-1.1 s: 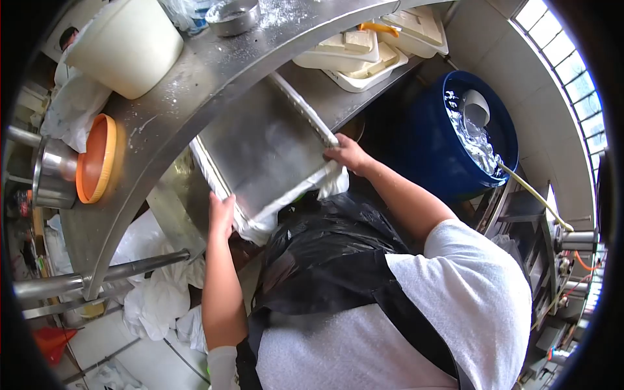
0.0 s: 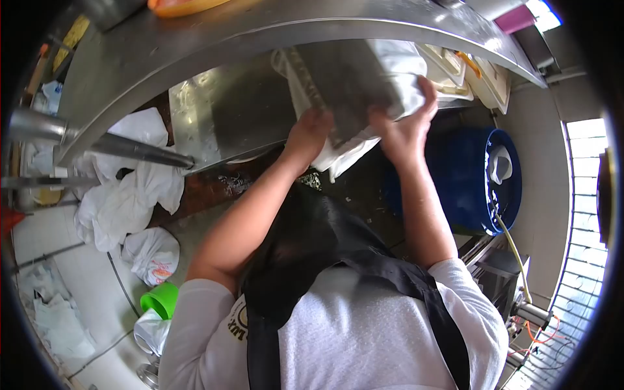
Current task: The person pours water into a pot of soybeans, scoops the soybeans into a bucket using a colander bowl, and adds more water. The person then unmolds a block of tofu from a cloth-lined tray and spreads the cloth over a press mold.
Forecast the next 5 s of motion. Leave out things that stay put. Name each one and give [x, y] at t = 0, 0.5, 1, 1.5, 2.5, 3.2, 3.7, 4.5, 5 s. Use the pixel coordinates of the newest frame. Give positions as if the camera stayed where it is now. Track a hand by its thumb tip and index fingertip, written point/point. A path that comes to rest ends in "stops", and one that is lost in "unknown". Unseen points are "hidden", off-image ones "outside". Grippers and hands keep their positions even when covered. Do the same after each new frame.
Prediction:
white cloth-lined metal mold: [366, 93] [270, 107] [255, 115] [308, 112] [402, 108] [393, 147] [430, 228] outside outside
large tofu block: hidden [218, 131] [230, 124] [236, 135] [259, 115] stops
flat metal tray: [341, 83] [193, 156] [196, 158] [186, 178] hidden [240, 97] [240, 97] hidden hidden
left hand: [321, 115]/[317, 110] [219, 148]/[245, 136] [235, 166]/[246, 164] [212, 188]/[219, 188] [335, 83]/[312, 78] [341, 103]/[343, 124] [456, 157]/[442, 164] outside outside
right hand: [381, 111]/[422, 84] [283, 176]/[263, 169] [284, 173]/[297, 128] [355, 144]/[410, 110] [471, 133]/[478, 121] [432, 258]/[459, 242] [406, 331]/[413, 318] outside outside

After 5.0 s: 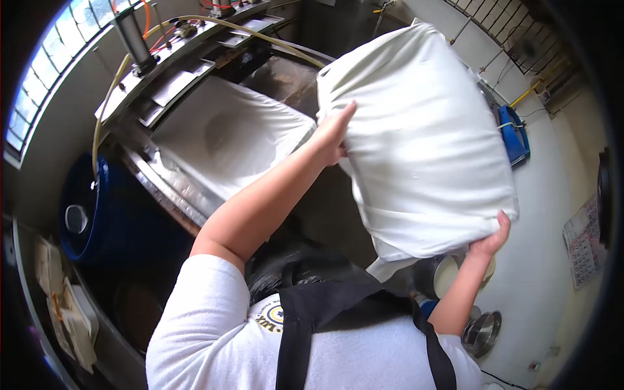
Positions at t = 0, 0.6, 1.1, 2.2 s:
white cloth-lined metal mold: [419, 146] [360, 103] [348, 84] [322, 77]
yellowish water hose: [219, 21] [219, 21] [219, 21] [275, 29]
left hand: [355, 101]/[356, 113] [327, 103]/[325, 111] [333, 105]/[335, 109] [340, 115]/[324, 98]
right hand: [503, 211]/[496, 195] [437, 93]/[427, 96] [403, 67]/[394, 69] [337, 56]/[337, 52]

